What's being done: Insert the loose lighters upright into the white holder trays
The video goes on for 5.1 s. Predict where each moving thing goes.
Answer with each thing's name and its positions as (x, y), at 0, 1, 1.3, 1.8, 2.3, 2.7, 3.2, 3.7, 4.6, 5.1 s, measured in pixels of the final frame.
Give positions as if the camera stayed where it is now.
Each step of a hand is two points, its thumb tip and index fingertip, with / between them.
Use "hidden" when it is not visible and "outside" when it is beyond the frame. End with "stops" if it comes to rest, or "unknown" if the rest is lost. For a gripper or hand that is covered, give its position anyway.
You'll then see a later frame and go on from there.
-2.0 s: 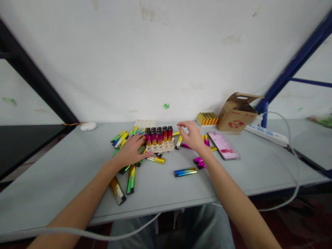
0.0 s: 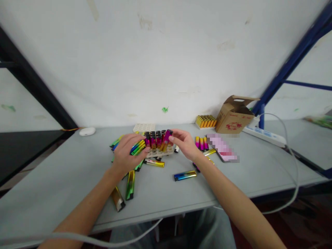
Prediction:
magenta and gold lighter: (166, 140) (150, 136) (141, 134) (140, 137) (134, 138) (135, 135) (134, 138) (137, 138) (137, 139) (139, 134)
left hand: (147, 146)/(145, 139) (154, 138)/(155, 135) (142, 131)/(150, 133) (134, 122)/(143, 140) (131, 124)/(135, 139) (130, 121)/(139, 136) (131, 125)/(133, 141) (134, 126)/(137, 142) (136, 126)/(138, 143) (139, 128)/(142, 132)
right hand: (168, 138)/(166, 134) (182, 124)/(175, 130) (179, 134)/(172, 130) (166, 157)/(166, 138) (167, 155)/(169, 138) (167, 155)/(168, 138) (167, 155)/(167, 138) (167, 155)/(168, 140) (167, 154)/(168, 140) (174, 137)/(174, 131)

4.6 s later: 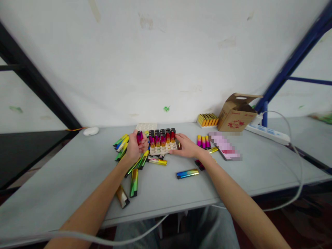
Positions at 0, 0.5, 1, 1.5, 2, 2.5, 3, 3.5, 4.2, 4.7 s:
magenta and gold lighter: (140, 138) (141, 133) (154, 136) (162, 141) (172, 135) (169, 138) stops
magenta and gold lighter: (199, 141) (199, 141) (199, 141) (199, 141) (199, 141) (199, 141) (199, 141) hidden hidden (192, 131)
left hand: (138, 125)/(140, 142) (142, 127)/(144, 131) (159, 136)/(158, 139) (170, 144)/(171, 146) (161, 136)/(165, 144) (138, 131)/(144, 135) (152, 137)/(148, 130) (161, 149)/(152, 133) (162, 154)/(156, 141) (160, 153)/(156, 139)
right hand: (169, 153)/(170, 139) (176, 136)/(176, 130) (171, 138)/(166, 135) (166, 140)/(164, 136) (176, 132)/(175, 128) (172, 138)/(169, 134) (173, 138)/(169, 134) (189, 130)/(188, 126) (191, 137)/(188, 131) (189, 132)/(190, 132)

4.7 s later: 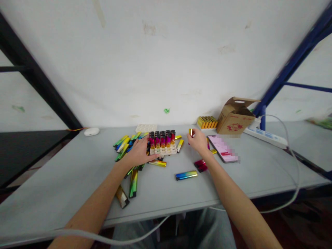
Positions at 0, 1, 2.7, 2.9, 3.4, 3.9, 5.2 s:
magenta and gold lighter: (191, 133) (183, 129) (184, 130) (184, 129) (173, 140) (159, 140) (145, 138)
right hand: (189, 134)/(189, 134) (182, 129)/(183, 128) (185, 125)/(180, 124) (185, 127)/(182, 125) (170, 145)/(176, 140) (180, 129)/(174, 135) (180, 135)/(178, 137)

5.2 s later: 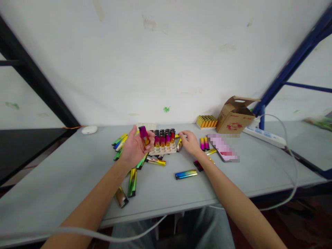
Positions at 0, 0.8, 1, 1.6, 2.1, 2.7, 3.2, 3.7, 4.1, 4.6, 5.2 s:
magenta and gold lighter: (145, 136) (151, 144) (152, 144) (152, 145) (150, 145) (150, 145) (150, 145) (153, 146) (156, 143) (162, 142) (168, 140)
left hand: (137, 124)/(150, 135) (149, 129)/(158, 144) (148, 130)/(156, 145) (153, 132)/(152, 152) (151, 132)/(151, 150) (152, 133)/(152, 150) (151, 134)/(152, 151) (151, 134)/(157, 147) (161, 137)/(160, 141) (171, 147)/(170, 151) (169, 145)/(168, 143)
right hand: (179, 134)/(177, 136) (177, 136)/(175, 139) (177, 136)/(175, 138) (181, 135)/(180, 138) (180, 136)/(178, 139) (180, 136)/(178, 138) (180, 136)/(178, 138) (180, 136)/(178, 138) (184, 130)/(181, 127) (167, 141)/(163, 136) (171, 137)/(170, 132)

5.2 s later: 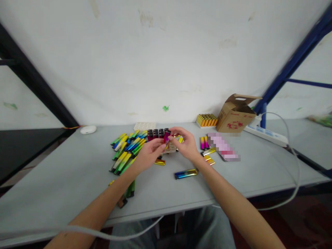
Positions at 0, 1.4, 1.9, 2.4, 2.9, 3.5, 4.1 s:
magenta and gold lighter: (206, 143) (206, 143) (206, 143) hidden hidden (185, 132) (187, 127)
magenta and gold lighter: (202, 143) hidden hidden (190, 140) (192, 138) hidden hidden
left hand: (168, 145)/(167, 143) (156, 142)/(146, 129) (156, 142)/(146, 130) (156, 142)/(147, 130) (157, 145)/(147, 130) (143, 134)/(146, 134) (145, 134)/(147, 134)
right hand: (170, 137)/(169, 131) (183, 130)/(181, 127) (185, 133)/(188, 132) (191, 136)/(190, 133) (191, 139)/(192, 141) (185, 127)/(185, 125) (187, 125)/(189, 120)

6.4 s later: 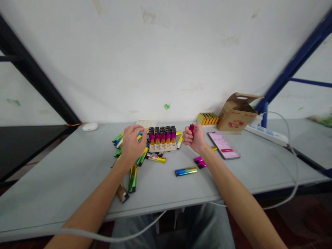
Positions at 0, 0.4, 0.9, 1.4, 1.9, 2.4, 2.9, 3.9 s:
magenta and gold lighter: (191, 131) (189, 132) (188, 133) (185, 133) (181, 128) (159, 139) (152, 140) (152, 140)
left hand: (146, 131)/(147, 131) (146, 131)/(147, 132) (144, 131)/(147, 134) (142, 130)/(144, 131) (156, 139)/(149, 127) (155, 154)/(153, 133) (154, 152)/(153, 141) (156, 147)/(151, 135)
right hand: (191, 122)/(193, 133) (188, 124)/(190, 133) (186, 125)/(188, 135) (188, 125)/(181, 130) (181, 126)/(179, 122) (162, 142)/(159, 137) (156, 144)/(152, 140) (191, 133)/(193, 130)

